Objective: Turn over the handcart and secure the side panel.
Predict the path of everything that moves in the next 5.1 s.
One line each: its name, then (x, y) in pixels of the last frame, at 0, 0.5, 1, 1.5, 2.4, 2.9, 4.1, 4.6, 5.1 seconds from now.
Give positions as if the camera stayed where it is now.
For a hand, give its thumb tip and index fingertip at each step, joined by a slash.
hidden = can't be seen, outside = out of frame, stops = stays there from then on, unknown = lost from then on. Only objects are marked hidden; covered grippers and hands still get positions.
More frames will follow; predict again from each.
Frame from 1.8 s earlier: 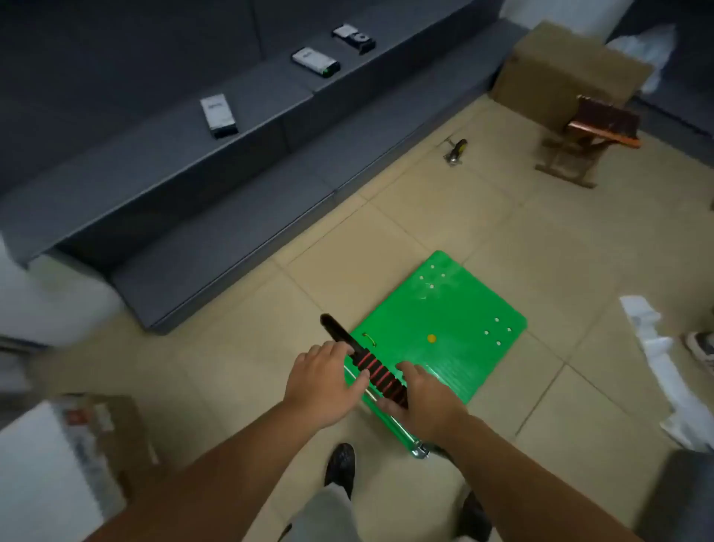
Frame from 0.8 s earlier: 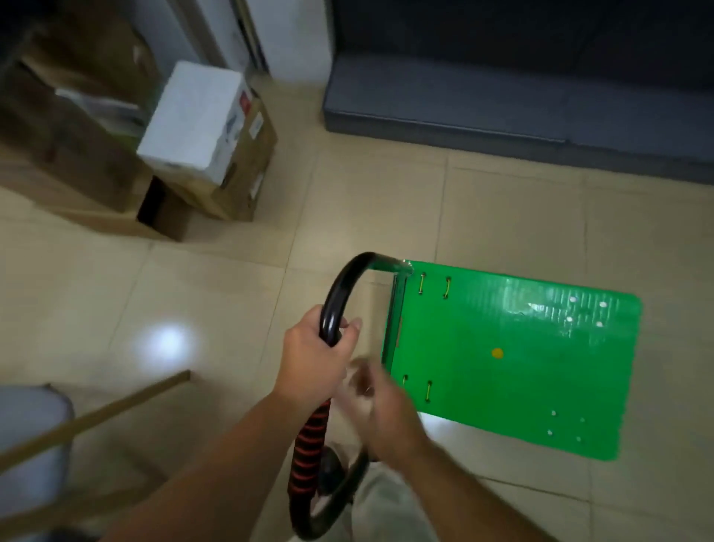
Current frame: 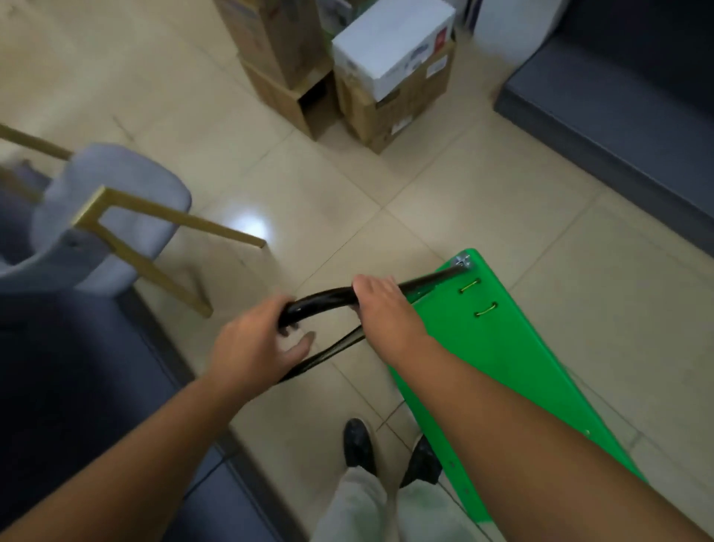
green platform handcart: (485, 369) (434, 377) (453, 381) (451, 376) (475, 350) (496, 336) outside outside outside
left hand: (314, 335)/(302, 317) (309, 323)/(288, 319) (351, 313)/(345, 282) (347, 303)/(351, 277) (390, 347)/(392, 310) (529, 432)/(496, 392) outside/(712, 499) outside outside
right hand: (351, 301)/(355, 292) (482, 369)/(494, 337) (514, 377)/(526, 364) (503, 375)/(522, 368) (515, 358)/(532, 349) (512, 386)/(522, 372) outside outside outside

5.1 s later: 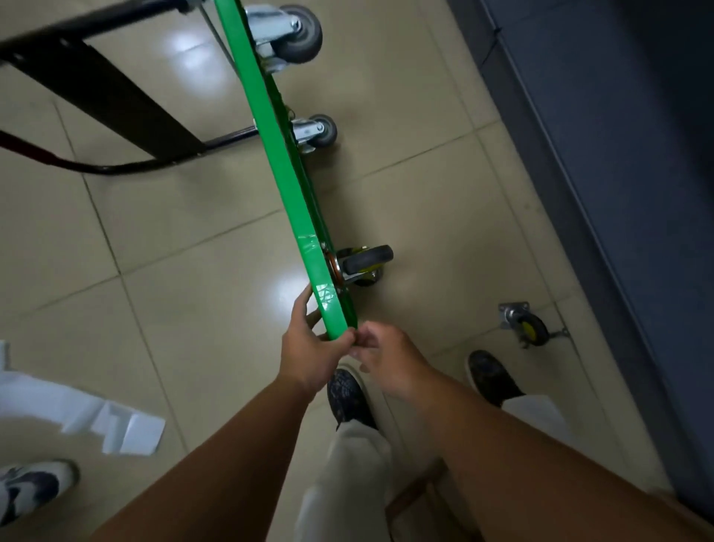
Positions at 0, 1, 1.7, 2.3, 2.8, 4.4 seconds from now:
green platform handcart: (286, 162) (358, 261) (360, 281) (360, 281) (364, 288) (364, 288)
silver open-end wrench: (554, 334) (554, 334) (554, 334) (554, 334) (554, 334) (469, 350)
left hand: (353, 338)/(318, 286) (445, 413)/(411, 366) (445, 415)/(399, 376) (439, 417)/(406, 379) (525, 459)/(529, 436) (503, 354)/(496, 332)
right hand: (348, 350)/(353, 348) (442, 430)/(445, 427) (439, 423)/(440, 411) (436, 424)/(441, 417) (513, 370)/(509, 366) (467, 358)/(467, 338)

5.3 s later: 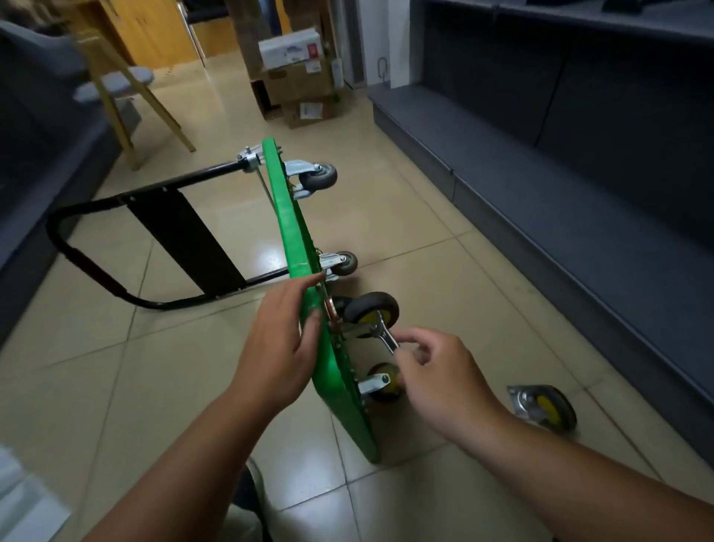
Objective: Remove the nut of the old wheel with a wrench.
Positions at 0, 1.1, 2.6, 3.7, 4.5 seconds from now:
silver open-end wrench: (389, 340) (357, 364) (357, 355) (350, 358) (367, 376)
left hand: (316, 310)/(321, 275) (315, 299)/(306, 269) (316, 295)/(313, 263) (328, 305)/(312, 268) (329, 298)/(312, 263)
right hand: (398, 347)/(384, 336) (344, 339)/(325, 333) (332, 341)/(328, 348) (353, 362)/(340, 329) (380, 392)/(365, 364)

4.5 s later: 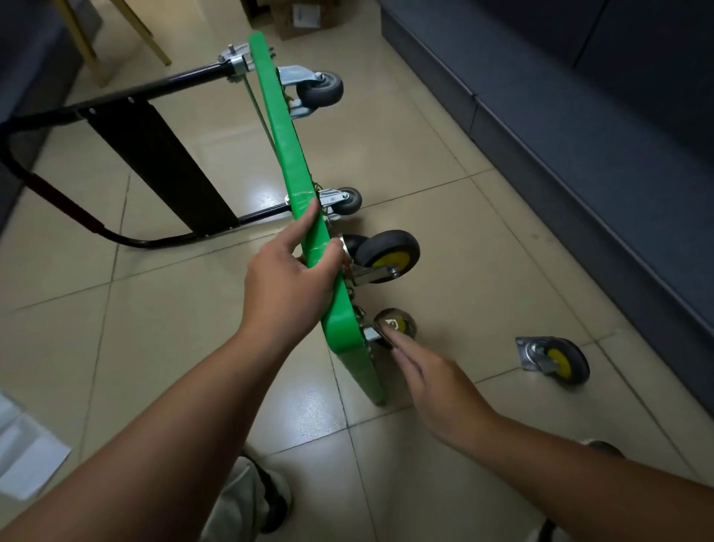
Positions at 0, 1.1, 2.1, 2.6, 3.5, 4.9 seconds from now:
silver open-end wrench: (377, 329) (353, 288) (368, 313) (356, 309) (356, 328) (378, 324)
left hand: (339, 238)/(317, 194) (337, 242)/(320, 197) (333, 246)/(314, 197) (336, 258)/(314, 209) (323, 250)/(313, 211) (330, 249)/(317, 213)
right hand: (396, 349)/(378, 317) (356, 290)/(339, 289) (383, 331)/(369, 293) (364, 318)/(343, 294) (359, 341)/(340, 301) (352, 298)/(343, 306)

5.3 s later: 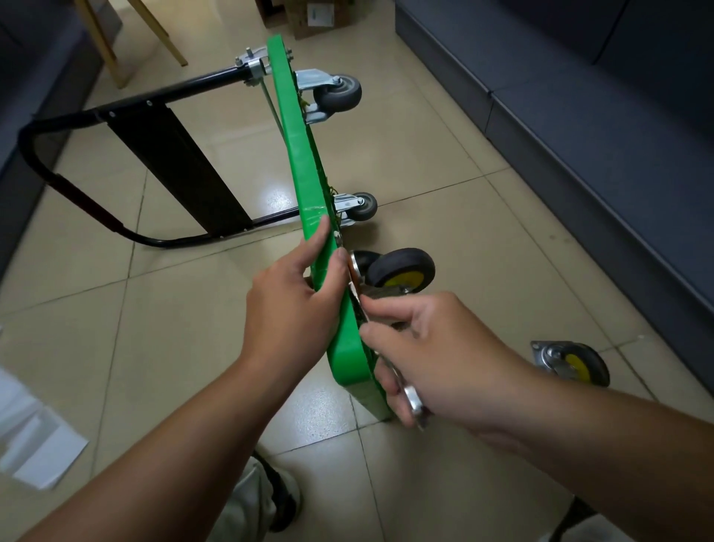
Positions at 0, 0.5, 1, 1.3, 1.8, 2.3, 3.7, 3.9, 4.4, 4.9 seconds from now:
green platform handcart: (312, 201) (316, 200) (317, 202) (317, 204) (314, 202) (314, 202) (315, 205) (313, 207) (310, 208) (285, 215)
silver open-end wrench: (385, 352) (380, 330) (382, 338) (418, 364) (392, 320) (387, 359) (400, 346) (406, 351) (391, 349) (310, 335)
left hand: (341, 250)/(331, 211) (346, 252)/(332, 213) (346, 250)/(333, 212) (348, 246)/(335, 210) (345, 248)/(334, 210) (341, 247)/(330, 211) (345, 246)/(333, 210) (345, 248)/(332, 211) (362, 322)/(321, 228) (293, 324)/(277, 230)
right hand: (365, 331)/(340, 326) (386, 343)/(371, 300) (398, 359)/(379, 313) (401, 333)/(391, 322) (355, 288)/(359, 302) (371, 338)/(349, 318) (374, 322)/(363, 328) (382, 334)/(372, 337) (366, 316)/(343, 333) (305, 344)/(292, 301)

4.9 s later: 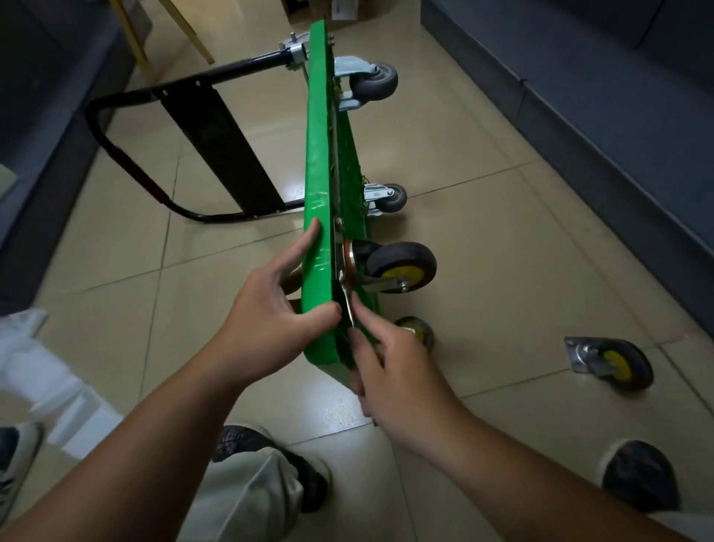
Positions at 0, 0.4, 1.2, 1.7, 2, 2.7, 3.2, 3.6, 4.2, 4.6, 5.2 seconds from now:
green platform handcart: (332, 199) (331, 204) (320, 201) (321, 198) (326, 205) (319, 195) (312, 194) (315, 201) (308, 196) (306, 191) (303, 192)
silver open-end wrench: (353, 318) (363, 318) (332, 341) (334, 315) (338, 306) (319, 319) (278, 327) (309, 310) (308, 323) (302, 328) (303, 329)
left hand: (339, 306)/(323, 214) (333, 307)/(317, 219) (313, 285)/(306, 206) (309, 270)/(301, 212) (313, 268)/(303, 209) (290, 266)/(287, 209) (282, 266)/(282, 208) (287, 266)/(284, 210) (286, 262)/(285, 208) stops
right hand: (348, 328)/(335, 285) (367, 326)/(361, 283) (327, 305)/(311, 282) (334, 332)/(325, 288) (345, 316)/(339, 279) (315, 324)/(315, 276) (269, 311)/(278, 266) (311, 327)/(311, 287) (297, 329)/(310, 274) (292, 305)/(296, 267) (298, 335)/(300, 284)

